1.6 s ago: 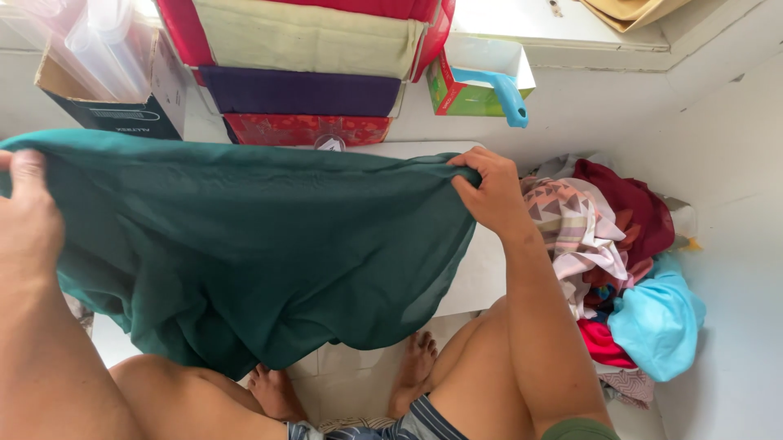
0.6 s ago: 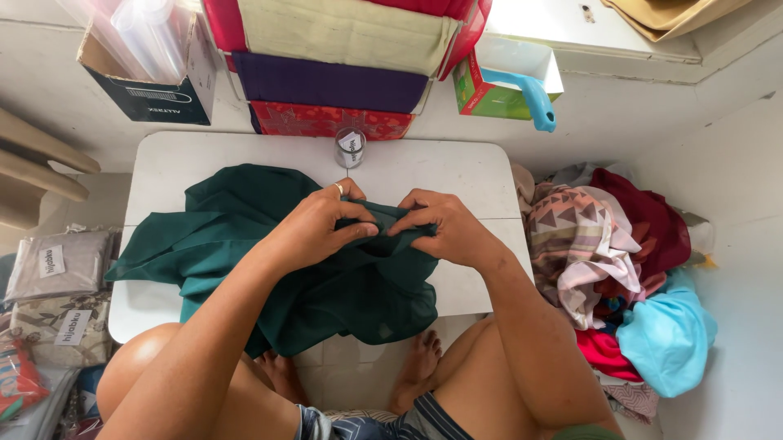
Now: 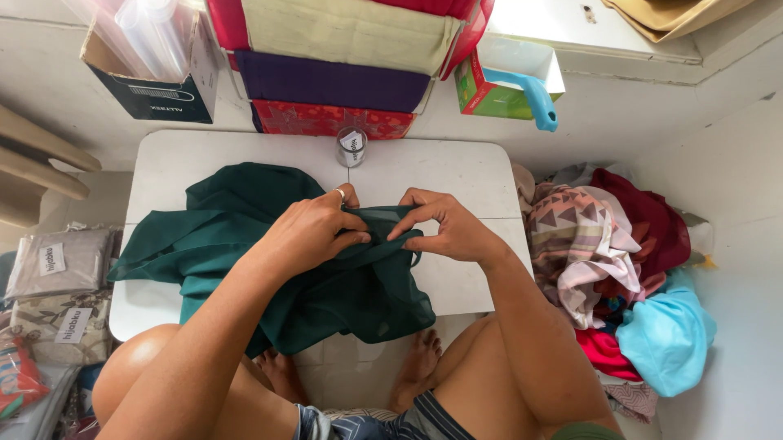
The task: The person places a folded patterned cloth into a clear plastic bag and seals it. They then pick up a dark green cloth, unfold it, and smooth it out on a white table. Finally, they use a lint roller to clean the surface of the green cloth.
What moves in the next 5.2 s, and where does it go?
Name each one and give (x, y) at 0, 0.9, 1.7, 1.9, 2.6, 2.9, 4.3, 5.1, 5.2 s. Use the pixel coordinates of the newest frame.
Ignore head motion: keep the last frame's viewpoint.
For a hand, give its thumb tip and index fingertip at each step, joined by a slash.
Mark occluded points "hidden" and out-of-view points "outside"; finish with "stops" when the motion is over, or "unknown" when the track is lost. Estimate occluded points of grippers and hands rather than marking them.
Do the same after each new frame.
dark green cloth: (284, 269) (290, 268) (274, 250) (273, 246) (270, 250) (266, 250) (305, 268) (332, 274) (331, 272)
left hand: (362, 236)/(360, 238) (352, 242)/(350, 240) (390, 254)/(389, 251) (379, 238)/(376, 243) (358, 225)/(361, 230) (361, 235)/(364, 237) (289, 177)/(290, 174) (189, 166)/(187, 172) (235, 180)/(234, 177)
right hand: (399, 247)/(392, 239) (399, 247)/(400, 244) (404, 225)/(389, 224) (418, 216)/(400, 215) (432, 209)/(427, 201) (423, 205)/(422, 198) (449, 195)/(444, 180) (517, 182)/(517, 176) (491, 185)/(493, 178)

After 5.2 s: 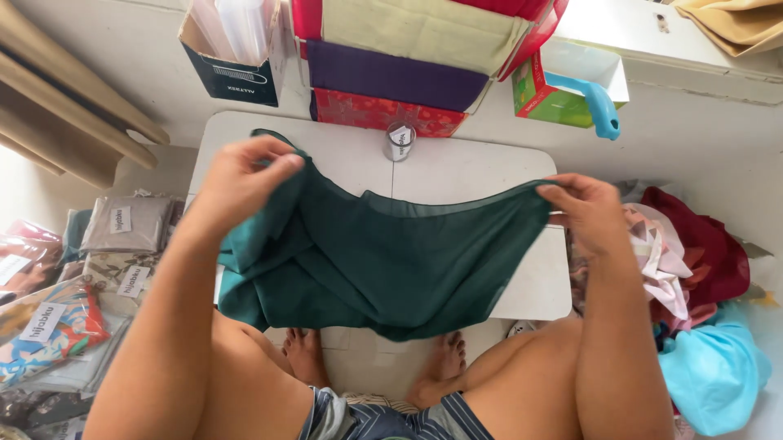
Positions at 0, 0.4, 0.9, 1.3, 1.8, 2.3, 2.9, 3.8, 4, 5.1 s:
dark green cloth: (373, 257) (333, 261) (316, 263) (321, 271) (299, 243) (290, 243) (296, 246) (243, 207) (319, 195) (372, 252)
left hand: (296, 159)/(295, 156) (365, 195)/(362, 195) (358, 199)/(354, 205) (364, 218)/(363, 220) (367, 215)/(367, 218) (360, 237)/(353, 230) (318, 314)/(317, 311) outside outside/(1, 20) (157, 204)/(166, 216)
right hand: (539, 189)/(542, 182) (409, 221)/(410, 212) (376, 208)/(377, 208) (378, 211)/(381, 216) (376, 217)/(374, 221) (409, 186)/(359, 229) (337, 261)/(322, 275) (512, 200)/(536, 166) (629, 170)/(641, 160) (610, 286)/(620, 285)

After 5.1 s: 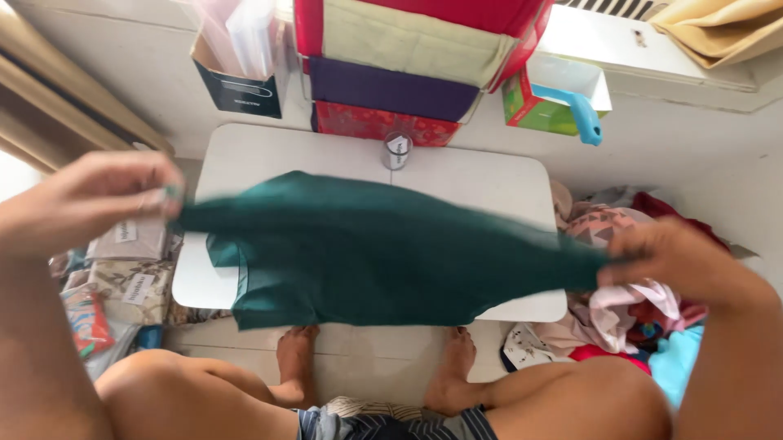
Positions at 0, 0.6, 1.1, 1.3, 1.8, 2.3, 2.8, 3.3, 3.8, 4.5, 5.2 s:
dark green cloth: (373, 251) (433, 154) (410, 170) (385, 242) (367, 266) (366, 242) (371, 243) (376, 214) (344, 221) (379, 208) (378, 228)
left hand: (174, 205)/(181, 218) outside (105, 143)/(103, 135) (120, 264)/(121, 267) (223, 241)/(207, 253) (247, 171)/(223, 143) (270, 299)/(274, 277) (254, 218)/(258, 208) (187, 133)/(186, 123) (198, 181)/(203, 165) (270, 159)/(276, 151)
right hand: (600, 283)/(610, 281) (770, 28)/(769, 15) (720, 272)/(707, 250) (638, 357)/(639, 354) (538, 304)/(560, 303) (487, 224)/(506, 193) (479, 320)/(462, 285) (535, 241)/(522, 232) (562, 207)/(559, 213) (577, 223)/(580, 220) (509, 192)/(509, 177)

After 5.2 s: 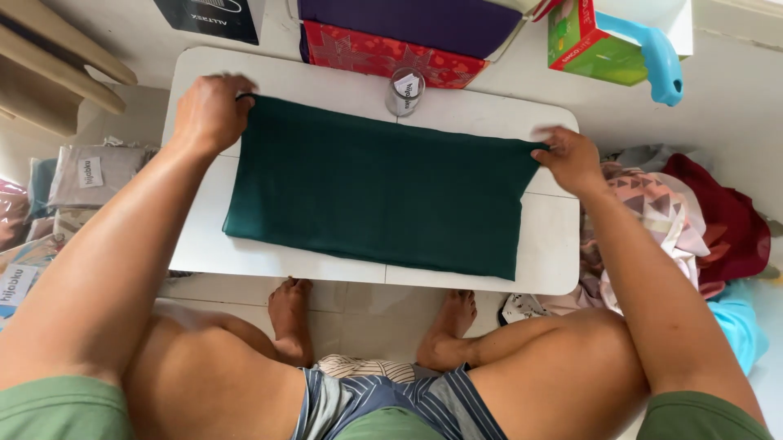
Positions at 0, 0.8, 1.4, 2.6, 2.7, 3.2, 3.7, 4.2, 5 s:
blue lint roller: (646, 46) (646, 46) (646, 46) (500, 222) (500, 202) (503, 251) (502, 271) (459, 239) (420, 236)
left hand: (247, 100)/(255, 89) (269, 245)/(288, 160) (280, 131)/(283, 87) (278, 201)/(279, 173) (277, 199)/(277, 173) (269, 215)/(268, 205) (255, 225)/(257, 224) (241, 241)/(250, 231) (252, 192)/(251, 182)
right hand: (532, 152)/(534, 134) (491, 242)/(466, 160) (666, 60)/(725, 10) (524, 222)/(528, 231) (523, 209)/(524, 201) (532, 250)/(527, 249) (535, 267)/(519, 252) (499, 250)/(470, 233) (449, 251)/(426, 234)

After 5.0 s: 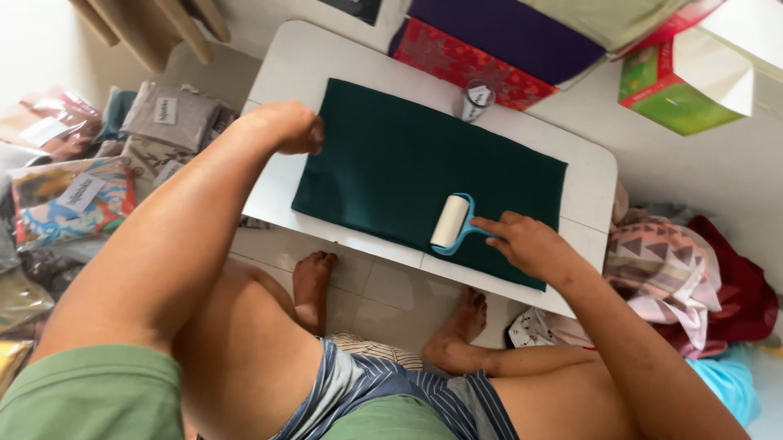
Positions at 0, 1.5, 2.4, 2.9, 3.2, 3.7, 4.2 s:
blue lint roller: (460, 226) (530, 212) (406, 174) (571, 208) (512, 174) (346, 129) (404, 132)
left hand: (319, 151)/(318, 143) (309, 145)/(307, 129) (297, 173)/(316, 118) (309, 177)/(317, 124) (300, 163)/(304, 105) (302, 162)/(299, 107) (320, 199)/(340, 117)
right hand: (490, 241)/(471, 222) (565, 228)/(543, 207) (437, 186)/(420, 168) (611, 225)/(588, 203) (542, 177)/(523, 164) (379, 151)/(356, 124) (439, 139)/(415, 123)

